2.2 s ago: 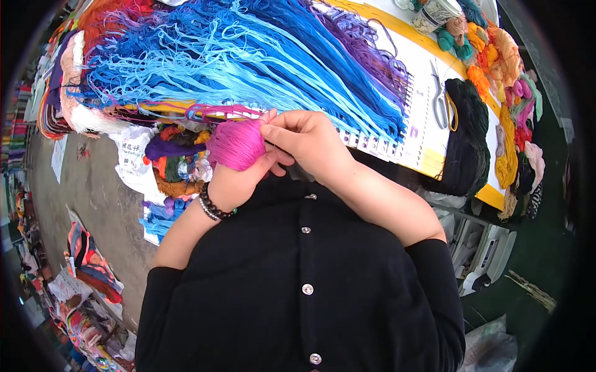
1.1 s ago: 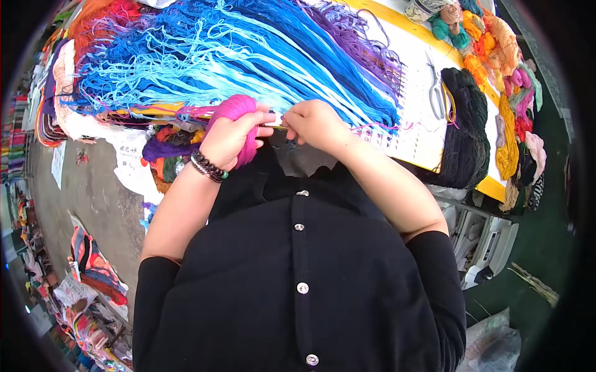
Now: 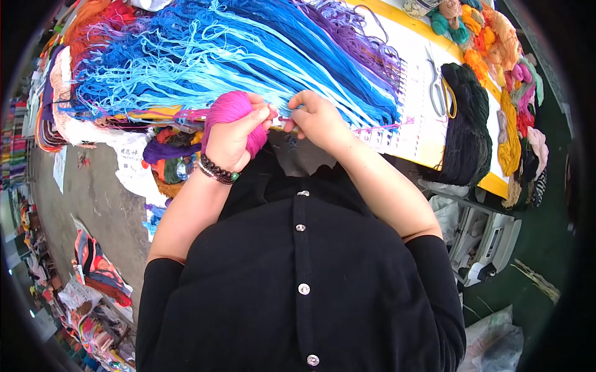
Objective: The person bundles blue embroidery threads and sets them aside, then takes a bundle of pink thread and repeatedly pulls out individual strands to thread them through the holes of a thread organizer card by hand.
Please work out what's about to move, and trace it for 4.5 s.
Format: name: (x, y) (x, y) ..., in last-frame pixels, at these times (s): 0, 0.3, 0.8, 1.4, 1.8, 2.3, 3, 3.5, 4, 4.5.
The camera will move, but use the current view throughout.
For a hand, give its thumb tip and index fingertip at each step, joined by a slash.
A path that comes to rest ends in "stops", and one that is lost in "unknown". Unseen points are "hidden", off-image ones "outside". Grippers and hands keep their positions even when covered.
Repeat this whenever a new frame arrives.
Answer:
pink thread bundle: (231, 112) (240, 112) (152, 133) (230, 138) (227, 142) (192, 101) (194, 92) stops
pink thread strand: (363, 128) (365, 129) (210, 111) hidden hidden hidden hidden hidden hidden hidden
left hand: (264, 110)/(260, 100) (277, 113)/(276, 100) (111, 116)/(113, 100) (264, 150)/(267, 115) (257, 148)/(261, 121) (193, 80)/(197, 79) (200, 82)/(204, 83) (199, 82)/(205, 84) unknown
right hand: (297, 116)/(291, 109) (300, 109)/(294, 104) (289, 119)/(291, 112) (255, 138)/(255, 147) (264, 144)/(264, 151) unknown

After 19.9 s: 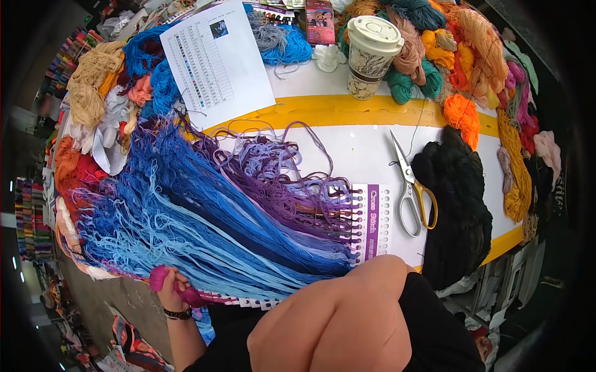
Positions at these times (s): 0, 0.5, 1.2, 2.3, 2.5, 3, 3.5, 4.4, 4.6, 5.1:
pink thread bundle: (167, 282) hidden hidden (166, 281) (166, 281) (163, 302) (175, 346) (163, 339) (179, 335) (209, 309)
pink thread strand: hidden hidden hidden hidden hidden hidden hidden (315, 292) (300, 369) (348, 328)
right hand: outside outside outside outside outside outside (195, 348)/(197, 343) (497, 297)/(500, 283) (288, 326)/(290, 315) (248, 307)/(254, 310)

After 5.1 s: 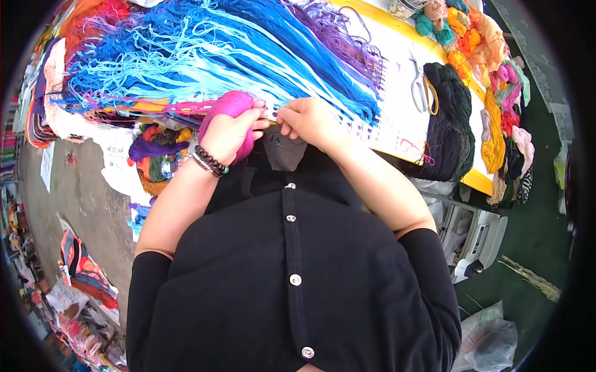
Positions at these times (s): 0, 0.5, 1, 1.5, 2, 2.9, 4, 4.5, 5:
pink thread bundle: (231, 112) (233, 112) (231, 107) (159, 125) (147, 159) (187, 142) (139, 168) (196, 139) (243, 113)
pink thread strand: (391, 142) (389, 142) (375, 145) (228, 128) (185, 109) hidden hidden hidden hidden
pink thread strand: hidden hidden hidden hidden hidden hidden (447, 132) (426, 127) (403, 127)
left hand: (256, 109)/(261, 105) (272, 114)/(268, 102) (267, 106)/(268, 92) (142, 97)/(146, 81) (116, 139)/(128, 127) (216, 144)/(220, 113) (92, 158)/(94, 143) (221, 128)/(235, 119) (280, 113)/(281, 109)
right hand: (282, 113)/(282, 124) (278, 112)/(279, 125) (290, 111)/(286, 105) (282, 113)/(283, 106) (242, 119)/(242, 112) (207, 133)/(204, 138) (506, 108)/(503, 106) (304, 114)/(306, 112) (293, 113)/(297, 126)

